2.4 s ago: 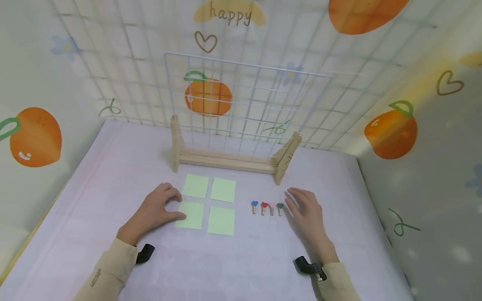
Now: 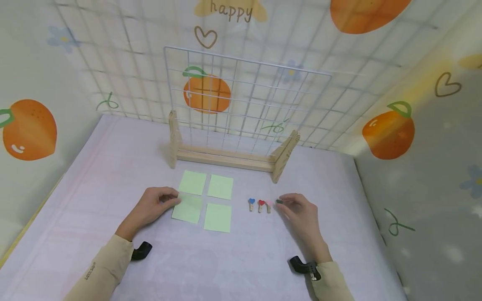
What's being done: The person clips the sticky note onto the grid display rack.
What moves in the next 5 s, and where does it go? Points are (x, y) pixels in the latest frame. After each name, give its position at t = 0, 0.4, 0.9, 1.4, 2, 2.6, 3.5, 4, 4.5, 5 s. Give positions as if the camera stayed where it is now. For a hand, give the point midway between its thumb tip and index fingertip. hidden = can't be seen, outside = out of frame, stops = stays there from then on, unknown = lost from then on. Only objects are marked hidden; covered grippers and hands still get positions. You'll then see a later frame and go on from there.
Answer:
light green sticky note: (188, 207) (188, 207) (187, 201) (187, 187) (192, 164) (195, 148) stops
green heart wooden clip: (279, 202) (278, 204) (278, 200) (264, 189) (246, 179) (231, 168) (212, 143) (203, 137) (200, 135) (200, 135)
left hand: (198, 198) (198, 198) (197, 191) (200, 176) (202, 154) (203, 142) stops
right hand: (293, 199) (292, 201) (291, 197) (280, 186) (263, 176) (249, 165) (230, 142) (221, 135) (218, 132) (217, 132)

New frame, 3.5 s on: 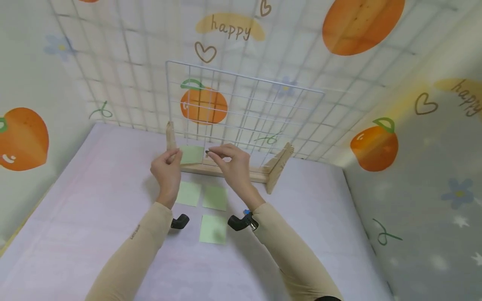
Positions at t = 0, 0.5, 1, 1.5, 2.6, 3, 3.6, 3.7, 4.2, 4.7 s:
green heart wooden clip: (208, 152) (199, 146) (196, 144) stops
left hand: (199, 150) (198, 150) (198, 149) (198, 149) (196, 146) (197, 150) (205, 177) (205, 179) (204, 183) (206, 184)
right hand: (227, 152) (217, 145) (214, 141) (213, 142) (224, 147) (237, 164) (263, 184) (268, 187) (279, 194) (277, 197)

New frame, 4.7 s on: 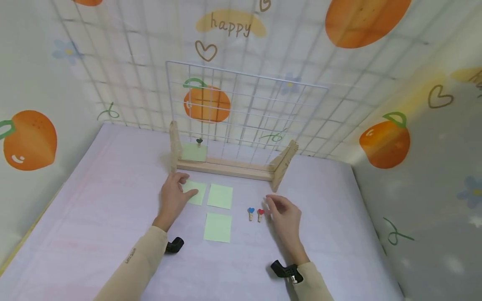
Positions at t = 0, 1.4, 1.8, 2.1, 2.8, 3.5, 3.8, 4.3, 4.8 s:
light green sticky note: (194, 193) (194, 196) (194, 196) (194, 193) (192, 193) (193, 192) (198, 193) (209, 186) (218, 173)
pink heart wooden clip: hidden (268, 216) (268, 216) (268, 216) (269, 215) (268, 213) (269, 206) (258, 194) (247, 178)
left hand: (211, 183) (210, 188) (204, 191) (202, 189) (205, 186) (205, 184) (208, 184) (218, 178) (227, 165)
right hand: (281, 196) (281, 198) (281, 204) (282, 210) (282, 212) (283, 210) (283, 204) (274, 191) (264, 175)

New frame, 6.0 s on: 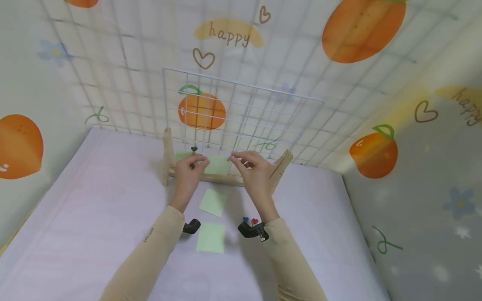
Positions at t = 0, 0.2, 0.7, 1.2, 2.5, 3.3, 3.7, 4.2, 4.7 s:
left hand: (225, 159) (225, 159) (225, 159) (225, 159) (222, 165) (229, 189) (231, 196) (232, 195) (234, 193)
right hand: (247, 156) (245, 155) (240, 153) (240, 154) (259, 177) (273, 191) (275, 195) (277, 197) (273, 208)

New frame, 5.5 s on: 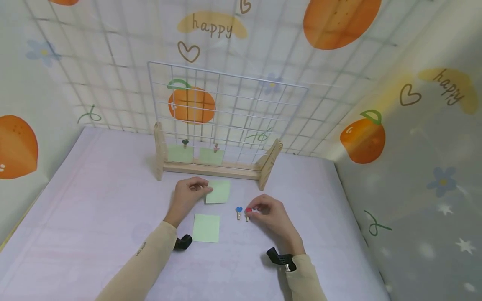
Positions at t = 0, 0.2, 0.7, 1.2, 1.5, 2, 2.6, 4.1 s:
light green sticky note: (218, 192) (217, 191) (217, 192) (220, 190) (230, 183) (236, 174) (240, 169) (240, 162)
red heart wooden clip: (249, 212) (250, 212) (250, 211) (251, 197) (254, 192) (255, 174) (256, 158) (247, 153)
left hand: (227, 185) (227, 185) (227, 185) (230, 183) (239, 176) (245, 168) (248, 163) (249, 156)
right hand: (263, 209) (263, 210) (264, 210) (267, 195) (269, 188) (271, 173) (272, 156) (263, 151)

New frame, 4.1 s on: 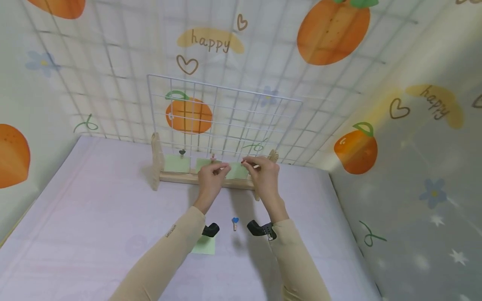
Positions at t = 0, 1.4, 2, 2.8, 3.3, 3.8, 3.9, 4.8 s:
left hand: (246, 165) (228, 184) (223, 194) (221, 207) (222, 225) (221, 231) (221, 230) (218, 227)
right hand: (259, 160) (265, 179) (257, 192) (254, 197) (254, 198) (253, 199) (253, 199) (250, 214)

